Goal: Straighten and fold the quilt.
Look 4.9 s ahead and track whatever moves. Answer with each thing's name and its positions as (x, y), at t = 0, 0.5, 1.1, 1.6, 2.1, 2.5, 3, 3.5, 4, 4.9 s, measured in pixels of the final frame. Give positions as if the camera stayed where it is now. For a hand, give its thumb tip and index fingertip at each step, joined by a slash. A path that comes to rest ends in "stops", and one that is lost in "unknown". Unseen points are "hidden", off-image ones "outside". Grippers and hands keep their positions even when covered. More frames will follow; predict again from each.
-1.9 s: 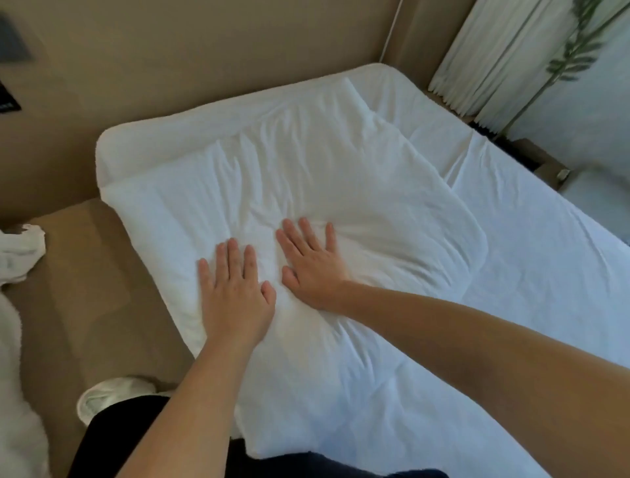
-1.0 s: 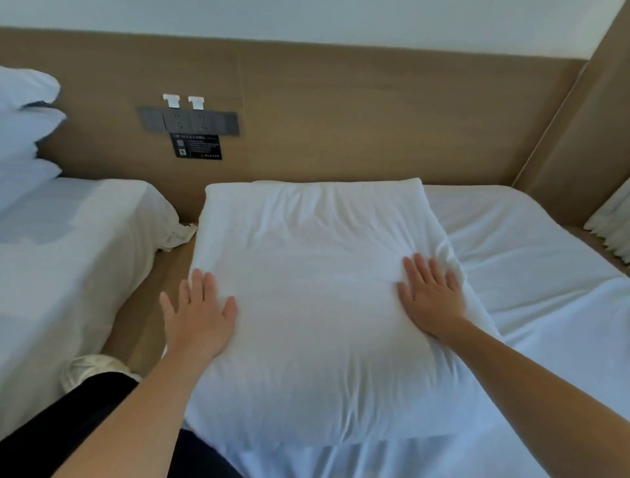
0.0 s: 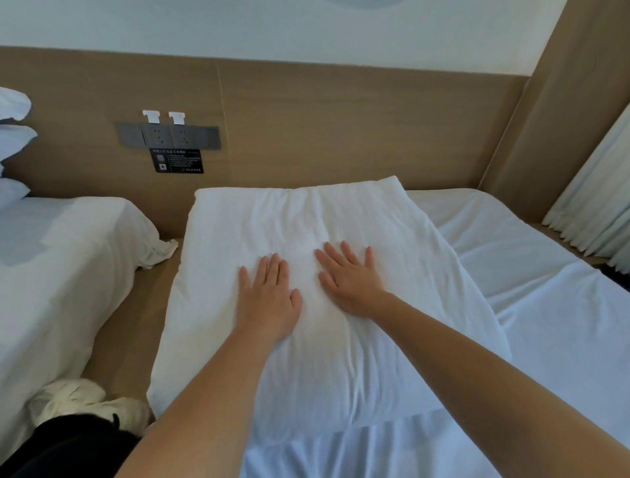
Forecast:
white folded quilt: (320, 310) (308, 279) (307, 285) (305, 275) (301, 289) (310, 289) (313, 301) (323, 305) (324, 315) (313, 304)
left hand: (295, 284)/(281, 254) (292, 226)/(285, 207) (254, 218)/(243, 210) (252, 194)/(242, 189) (248, 217)/(242, 216) (271, 220)/(263, 204) (279, 249)/(269, 231) (293, 317)/(283, 283) (274, 366)/(265, 325) (247, 244)/(222, 231)
right hand: (322, 269)/(318, 246) (301, 220)/(300, 204) (341, 208)/(342, 203) (345, 190)/(345, 193) (342, 215)/(341, 211) (326, 217)/(329, 204) (310, 244)/(316, 228) (340, 304)/(338, 274) (367, 340)/(364, 310) (394, 226)/(402, 221)

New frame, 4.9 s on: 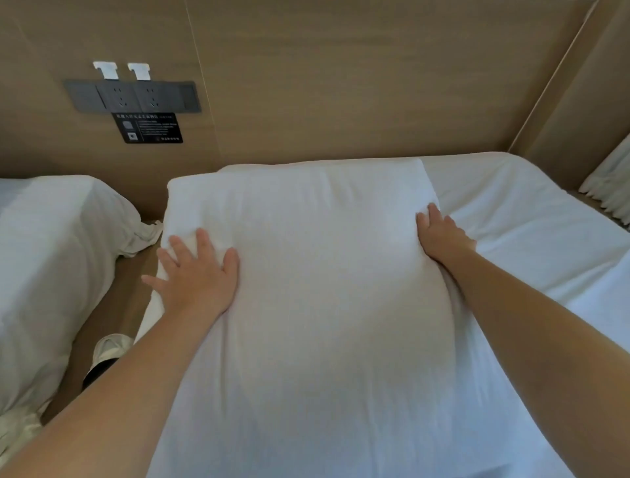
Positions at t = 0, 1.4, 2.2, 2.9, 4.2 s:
white folded quilt: (320, 320) (300, 296) (292, 243) (329, 288) (370, 123)
left hand: (230, 248)/(197, 229) (260, 260)/(281, 233) (282, 212)/(306, 197) (331, 234)/(316, 208) (377, 74)/(363, 73)
right hand: (423, 214)/(432, 205) (336, 267)/(355, 240) (328, 270)/(369, 263) (384, 342)/outside (452, 122)/(493, 187)

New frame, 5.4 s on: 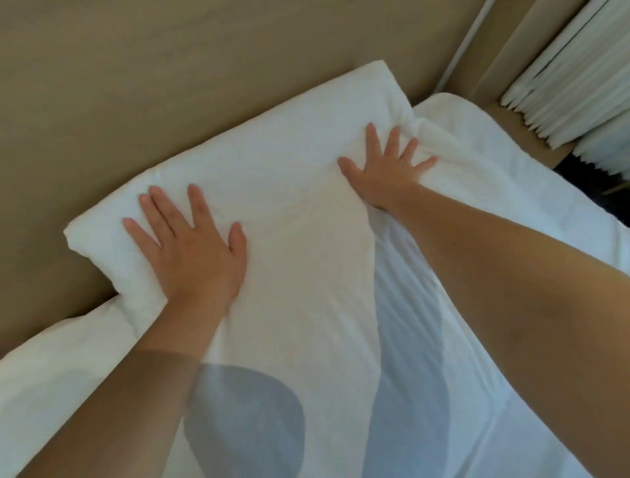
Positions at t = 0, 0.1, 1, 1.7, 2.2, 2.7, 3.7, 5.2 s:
white folded quilt: (325, 271) (324, 271) (326, 269) (338, 335) (344, 424) (349, 432) outside outside
left hand: (231, 219)/(186, 183) (263, 205)/(238, 159) (343, 310)/(314, 255) outside/(376, 371) outside/(371, 443) outside outside outside
right hand: (345, 155)/(375, 123) (316, 151)/(323, 110) (333, 256)/(319, 211) (484, 341)/(501, 302) outside outside outside outside

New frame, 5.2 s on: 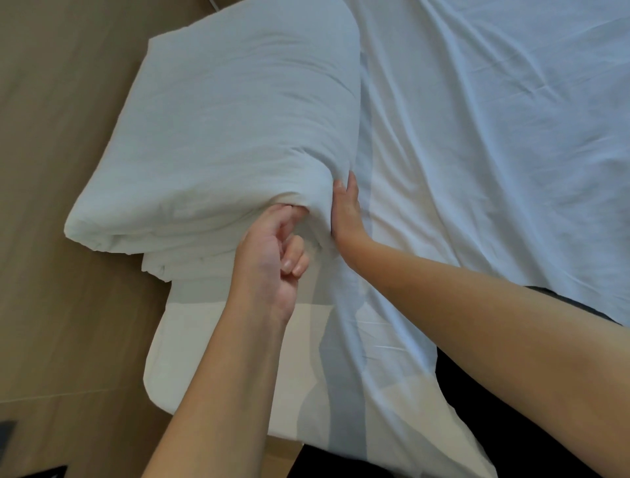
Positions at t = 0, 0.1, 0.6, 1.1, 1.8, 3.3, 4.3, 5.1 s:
white folded quilt: (231, 138) (231, 139) (237, 134) (242, 145) (253, 115) (213, 140) (225, 141) (247, 132)
left hand: (295, 213)/(299, 212) (291, 220)/(299, 210) (271, 155)/(255, 124) (296, 70)/(285, 62) (297, 20)/(296, 17) (277, 118)/(266, 97) (285, 80)/(268, 59) (295, 30)/(288, 36)
right hand: (339, 179)/(349, 169) (339, 182)/(351, 172) (332, 164)/(348, 155) (342, 92)/(353, 95) (330, 34)/(332, 40) (325, 146)/(345, 133) (329, 97)/(345, 89) (338, 34)/(341, 43)

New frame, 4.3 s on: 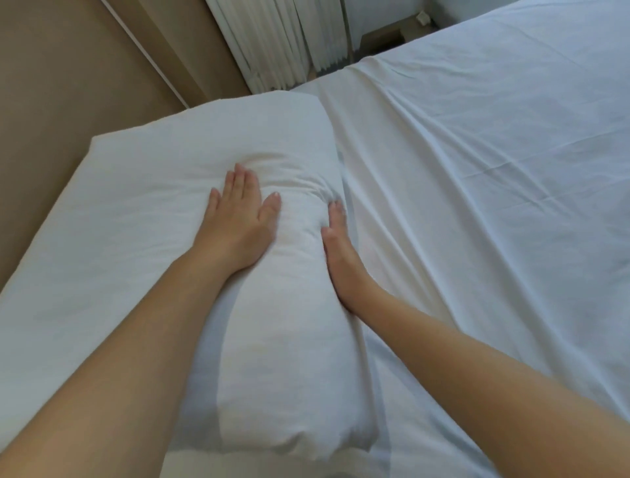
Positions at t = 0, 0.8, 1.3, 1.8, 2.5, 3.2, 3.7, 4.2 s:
white folded quilt: (192, 271) (219, 242) (197, 268) (161, 330) (173, 313) (183, 317) (192, 313) (206, 293)
left hand: (271, 196)/(248, 170) (277, 135)/(265, 137) (272, 248)/(261, 206) (248, 452)/(223, 354) (346, 463)/(285, 350) (286, 430)/(294, 349) outside/(361, 429) outside/(381, 429)
right hand: (327, 214)/(338, 198) (322, 138)/(322, 143) (329, 249)/(339, 224) (327, 411)/(338, 344) (356, 390)/(349, 331) (377, 440)/(361, 382) (370, 349)/(351, 347) (360, 316)/(349, 307)

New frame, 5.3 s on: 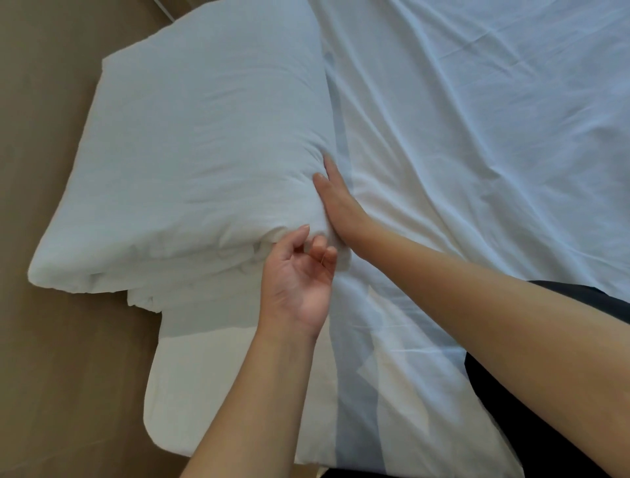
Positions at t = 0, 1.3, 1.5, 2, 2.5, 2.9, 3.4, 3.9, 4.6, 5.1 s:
white folded quilt: (197, 158) (191, 164) (189, 161) (187, 162) (170, 180) (160, 187) (157, 197) stops
left hand: (317, 227)/(301, 235) (309, 213)/(304, 225) (299, 207)/(292, 235) (309, 256)/(304, 206) (206, 229)/(219, 222) (190, 204)/(208, 202) (163, 223)/(172, 218) (137, 224)/(147, 214) (108, 245)/(105, 243) (90, 253)/(95, 246)
right hand: (315, 173)/(324, 158) (314, 184)/(325, 163) (313, 175)/(322, 157) (310, 161)/(317, 141) (287, 190)/(303, 152) (274, 213)/(254, 174) (275, 211)/(247, 177) (250, 199)/(205, 165) (241, 206)/(189, 174) (285, 202)/(248, 154)

